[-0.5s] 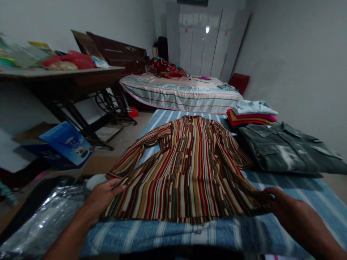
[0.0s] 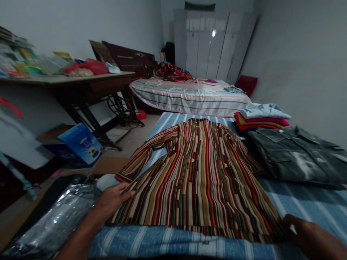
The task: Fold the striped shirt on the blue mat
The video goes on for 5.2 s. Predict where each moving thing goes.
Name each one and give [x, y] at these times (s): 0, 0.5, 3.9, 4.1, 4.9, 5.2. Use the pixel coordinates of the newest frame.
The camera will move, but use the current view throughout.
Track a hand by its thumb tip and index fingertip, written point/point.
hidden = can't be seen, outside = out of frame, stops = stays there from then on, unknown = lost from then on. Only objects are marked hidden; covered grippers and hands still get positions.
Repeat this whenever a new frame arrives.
striped shirt: [194, 165] [194, 159] [192, 144] [192, 146] stops
left hand: [137, 189]/[136, 190] [153, 150]/[153, 148] [162, 131]/[161, 128] [157, 133]/[154, 133] [167, 129]/[164, 129] [158, 130]/[157, 129]
right hand: [288, 228]/[282, 227] [228, 185]/[223, 183] [191, 143]/[188, 142] [163, 177]/[162, 170] [150, 187]/[150, 185] [148, 189]/[148, 187]

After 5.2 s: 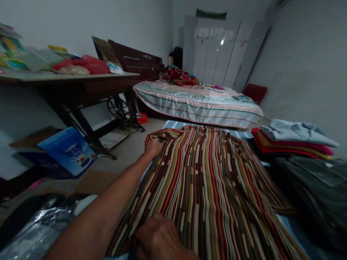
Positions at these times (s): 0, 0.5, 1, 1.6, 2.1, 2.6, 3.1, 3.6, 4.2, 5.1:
striped shirt: [202, 173] [209, 180] [213, 187] [212, 186] [215, 188] [215, 188] [214, 189] [212, 189] [211, 191] [209, 197]
left hand: [162, 144]/[160, 143] [138, 199]/[136, 195] [131, 226]/[125, 227] [126, 222]/[122, 224] [131, 235]/[128, 217] [129, 231]/[127, 217] [125, 231]/[127, 221] [127, 230]/[126, 221] [119, 236]/[116, 233] [85, 253]/[81, 257]
right hand: [138, 254]/[139, 250] outside outside outside outside outside outside outside outside outside

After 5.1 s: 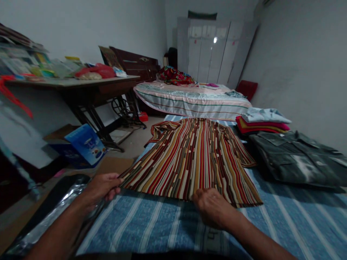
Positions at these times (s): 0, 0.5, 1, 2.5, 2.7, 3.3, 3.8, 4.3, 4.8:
left hand: [126, 179]/[122, 183] [121, 190]/[116, 194] unknown
right hand: [203, 204]/[198, 205] [198, 216]/[197, 217] [196, 218]/[195, 218] [252, 191]/[251, 196] [255, 192]/[253, 197] [258, 198]/[254, 203] [261, 196]/[259, 201] [273, 200]/[270, 205] [271, 204]/[269, 208]

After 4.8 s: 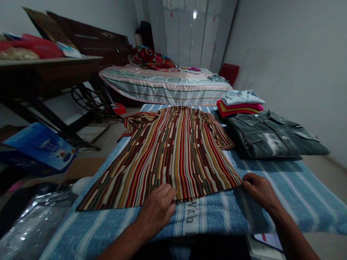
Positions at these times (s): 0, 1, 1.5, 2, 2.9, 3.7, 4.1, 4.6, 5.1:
left hand: [170, 204]/[175, 203] [166, 205]/[172, 207] [167, 212]/[174, 210] [170, 211]/[176, 213] [173, 208]/[177, 211] [176, 206]/[173, 212] [176, 207]/[175, 214] [177, 210]/[178, 215] [171, 214]/[175, 216]
right hand: [244, 182]/[242, 186] [240, 187]/[244, 191] [240, 193]/[243, 196] [241, 194]/[242, 196] [225, 164]/[229, 167] [216, 144]/[217, 146] [191, 164]/[191, 158] [177, 195]/[170, 180] [177, 199]/[171, 180]

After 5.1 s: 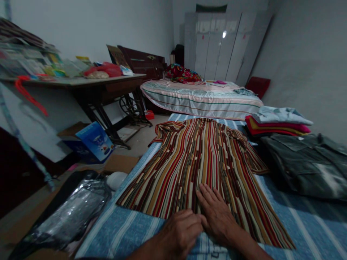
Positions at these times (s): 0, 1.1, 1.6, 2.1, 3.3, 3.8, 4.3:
striped shirt: [201, 166] [201, 165] [199, 164] hidden [195, 154] stops
left hand: [197, 231]/[200, 236] [163, 143]/[162, 147] [163, 150]/[157, 152] unknown
right hand: [200, 215]/[195, 192] [197, 220]/[193, 194] [197, 220]/[193, 193] [195, 219]/[192, 191] [193, 195]/[192, 188] unknown

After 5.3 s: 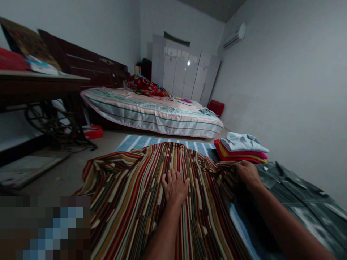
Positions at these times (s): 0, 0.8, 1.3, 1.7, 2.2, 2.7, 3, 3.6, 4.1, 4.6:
striped shirt: [165, 196] [162, 196] [165, 197] [165, 198] [164, 195] [163, 198] [163, 200] [169, 212] [165, 226] [165, 226]
right hand: [237, 167]/[235, 169] [224, 164]/[225, 165] [219, 176]/[218, 180] [207, 175]/[205, 175] [194, 165]/[193, 165] [187, 162]/[185, 161] [192, 173]/[191, 172] [219, 207]/[213, 199] outside/[226, 249] outside

